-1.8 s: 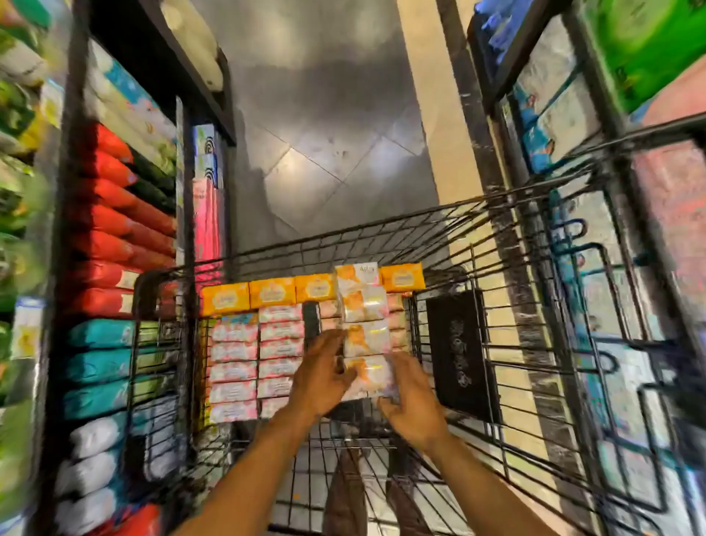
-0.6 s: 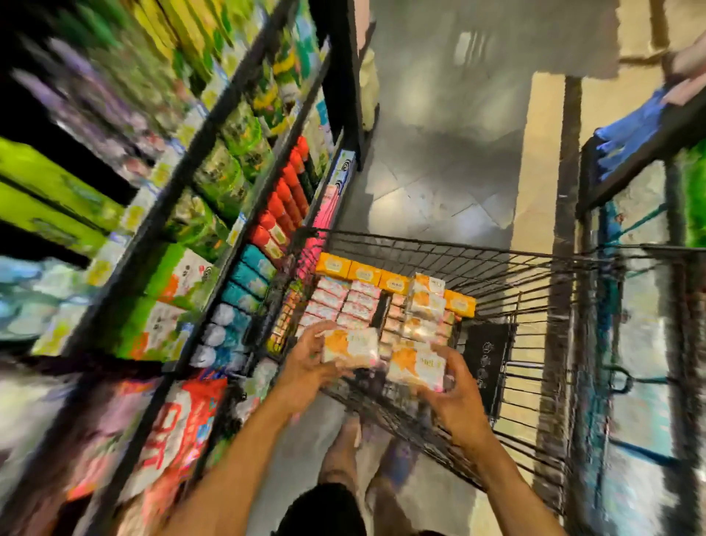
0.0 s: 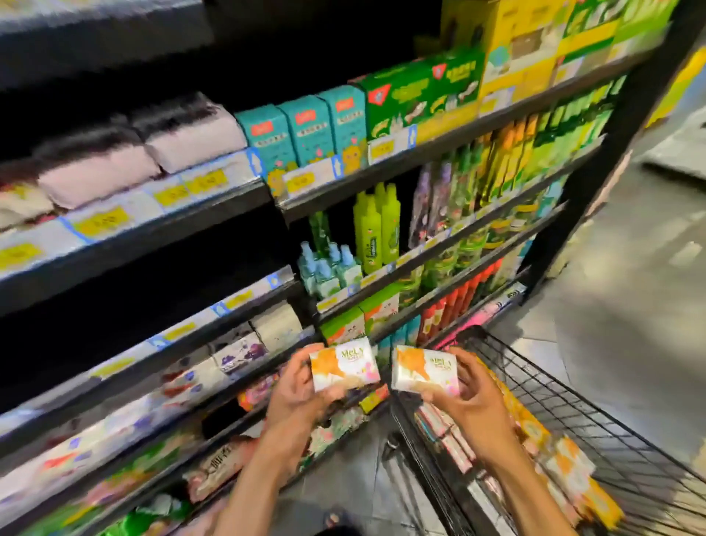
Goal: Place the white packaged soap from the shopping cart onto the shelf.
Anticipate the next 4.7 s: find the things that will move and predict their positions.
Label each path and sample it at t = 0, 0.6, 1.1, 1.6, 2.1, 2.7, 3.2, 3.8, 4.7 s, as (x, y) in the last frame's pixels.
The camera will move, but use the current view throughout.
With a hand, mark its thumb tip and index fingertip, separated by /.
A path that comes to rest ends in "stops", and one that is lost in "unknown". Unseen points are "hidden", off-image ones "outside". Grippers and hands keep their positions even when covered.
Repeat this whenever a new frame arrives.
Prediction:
white and orange soap pack: (425, 370) (274, 266) (231, 249) (219, 239) stops
white and orange soap pack: (344, 365) (205, 337) (205, 338) (196, 342) (196, 317) (210, 248) (206, 227) (212, 228) (212, 228)
left hand: (345, 395)/(327, 352) (211, 357)/(185, 332) (208, 356)/(179, 333) (196, 359)/(165, 337) (193, 335)/(157, 314) (212, 321)/(189, 289) (226, 336)/(208, 296) (225, 336)/(208, 294) (462, 430)/(467, 402)
right hand: (427, 406)/(441, 359) (283, 285)/(292, 251) (239, 257)/(242, 228) (241, 246)/(240, 225) (236, 284)/(221, 260) (222, 256)/(218, 223) (230, 229)/(218, 211) (237, 236)/(230, 217) (539, 481)/(551, 466)

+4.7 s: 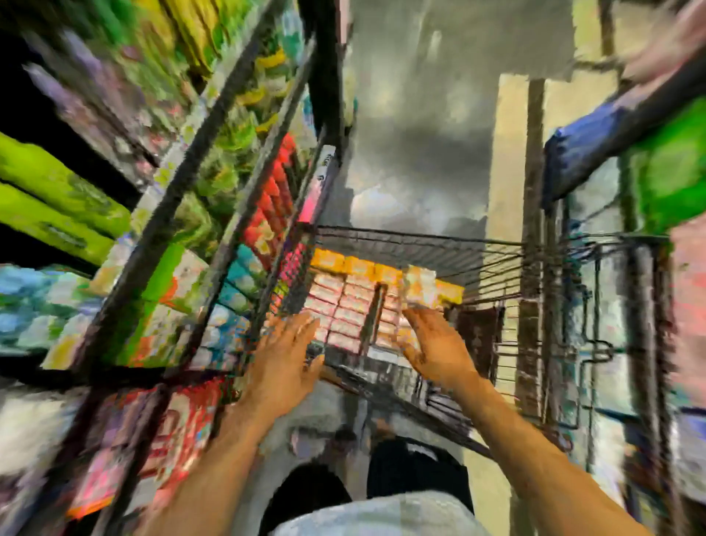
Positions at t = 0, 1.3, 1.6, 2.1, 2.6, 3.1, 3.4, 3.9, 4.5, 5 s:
white and orange soap pack: hidden (412, 349) (419, 356) (389, 322) (175, 316) outside outside outside outside outside
white and orange soap pack: hidden (414, 323) (399, 322) (318, 316) (106, 416) outside outside outside outside outside
left hand: (320, 360)/(314, 326) (404, 332)/(405, 311) (392, 334)/(392, 314) (318, 335)/(303, 305) (112, 458)/(64, 421) outside outside outside outside outside
right hand: (402, 342)/(406, 318) (414, 364)/(423, 344) (424, 374)/(430, 346) (400, 344)/(403, 310) (225, 336)/(199, 284) outside outside outside outside outside

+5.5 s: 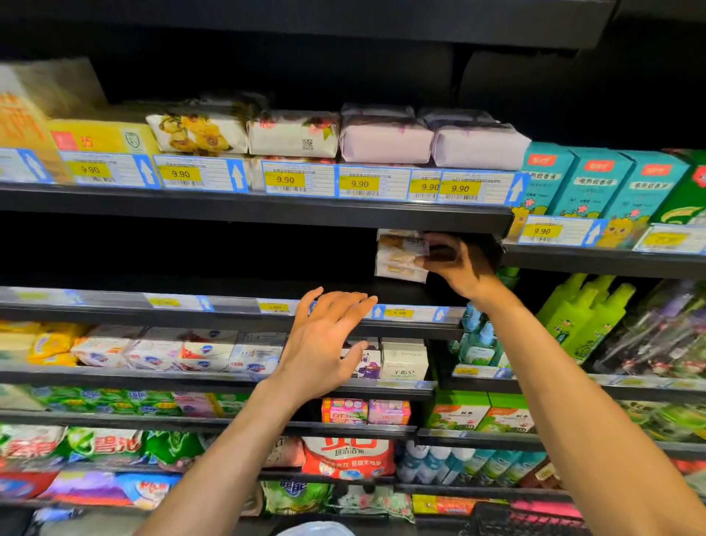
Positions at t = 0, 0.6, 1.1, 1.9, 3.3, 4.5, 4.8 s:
white and orange soap pack: outside outside outside outside outside (519, 427) (443, 309)
white and orange soap pack: outside outside outside outside outside (410, 434) (360, 369)
left hand: (365, 342)/(371, 295) (364, 344)/(370, 294) (457, 435)/(480, 396) outside outside (400, 463)/(390, 400) (352, 393)/(345, 346)
right hand: (421, 268)/(425, 245) (422, 261)/(432, 242) (546, 407)/(565, 380) outside outside (529, 478)/(553, 429) (450, 336)/(472, 300)

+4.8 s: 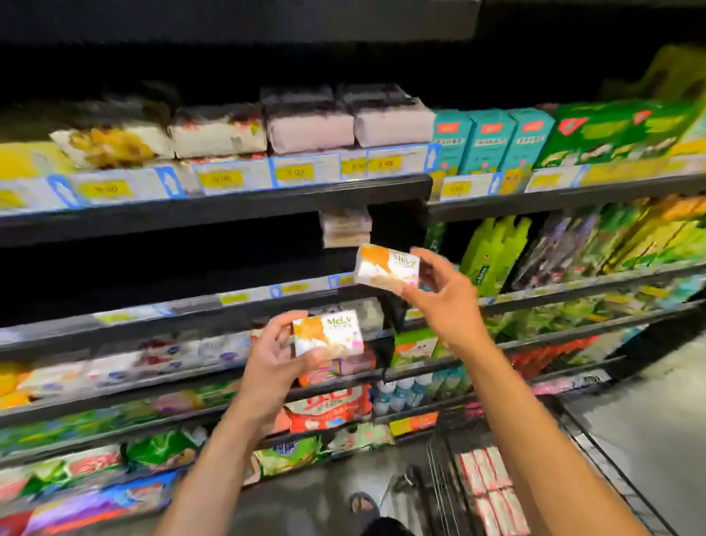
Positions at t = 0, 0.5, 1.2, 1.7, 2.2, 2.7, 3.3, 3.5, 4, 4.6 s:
white and orange soap pack: (387, 269) (352, 257) stops
white and orange soap pack: (328, 335) (309, 300) (312, 299) (317, 291) (351, 241) (351, 234) stops
left hand: (325, 356)/(310, 319) (310, 319)/(292, 289) (311, 312)/(290, 281) (313, 304)/(293, 270) (326, 296)/(319, 263) (330, 314)/(329, 270) (363, 352)/(369, 313) (412, 391)/(419, 351) (561, 525)/(572, 488) outside
right hand: (397, 290)/(409, 257) (358, 265)/(365, 241) (356, 259)/(361, 233) (354, 288)/(351, 255) (357, 257)/(363, 222) (356, 245)/(363, 212) (432, 311)/(445, 280) (487, 393)/(506, 365) outside outside

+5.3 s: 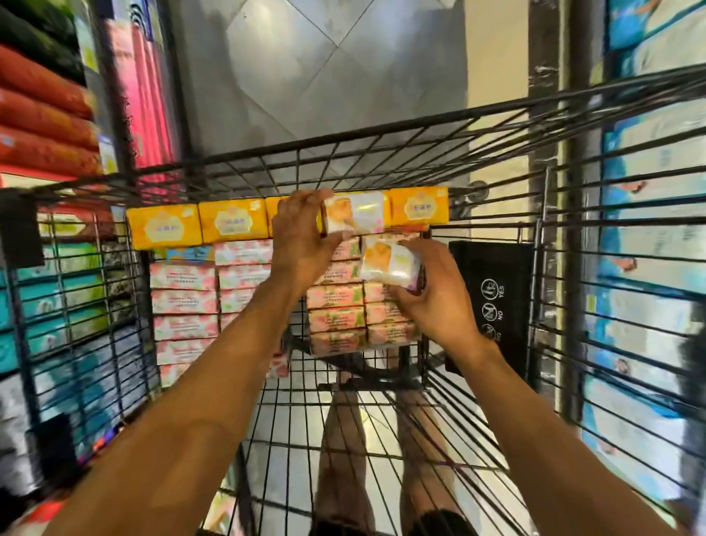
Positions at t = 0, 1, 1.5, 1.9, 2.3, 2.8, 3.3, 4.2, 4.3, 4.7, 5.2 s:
white and orange soap pack: (390, 263) outside hidden hidden hidden hidden hidden hidden hidden hidden hidden
white and orange soap pack: (355, 213) outside hidden hidden hidden hidden hidden hidden hidden hidden hidden
left hand: (347, 233)/(328, 194) outside unknown
right hand: (396, 289)/(405, 248) outside unknown

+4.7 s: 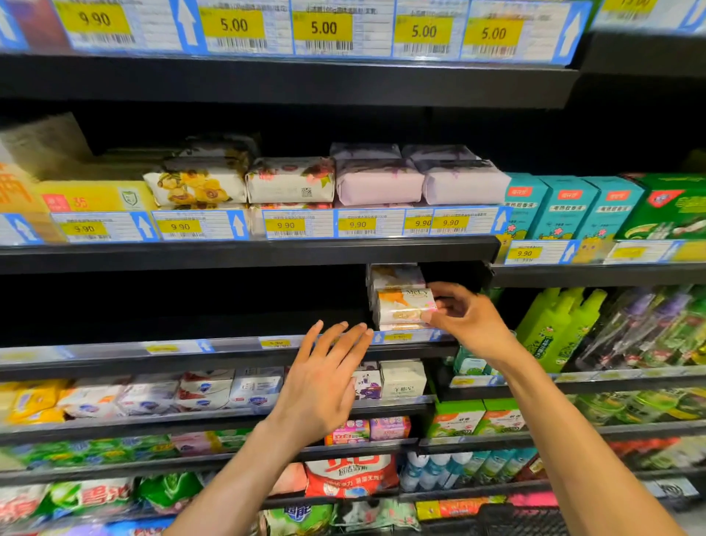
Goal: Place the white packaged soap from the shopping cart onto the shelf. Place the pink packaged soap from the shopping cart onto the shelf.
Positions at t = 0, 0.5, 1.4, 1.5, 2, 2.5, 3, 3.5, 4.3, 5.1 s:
pink soap pack: hidden hidden outside outside outside outside outside outside (285, 411) (323, 288)
pink soap pack: hidden hidden outside outside outside outside outside outside (395, 477) (389, 396)
left hand: (353, 383)/(364, 333) (353, 391)/(368, 342) outside outside outside outside outside outside (263, 410)/(272, 381) (303, 292)/(310, 268)
right hand: (424, 317)/(427, 291) (445, 340)/(458, 310) outside outside outside outside outside outside (401, 494)/(415, 464) (400, 405)/(408, 378)

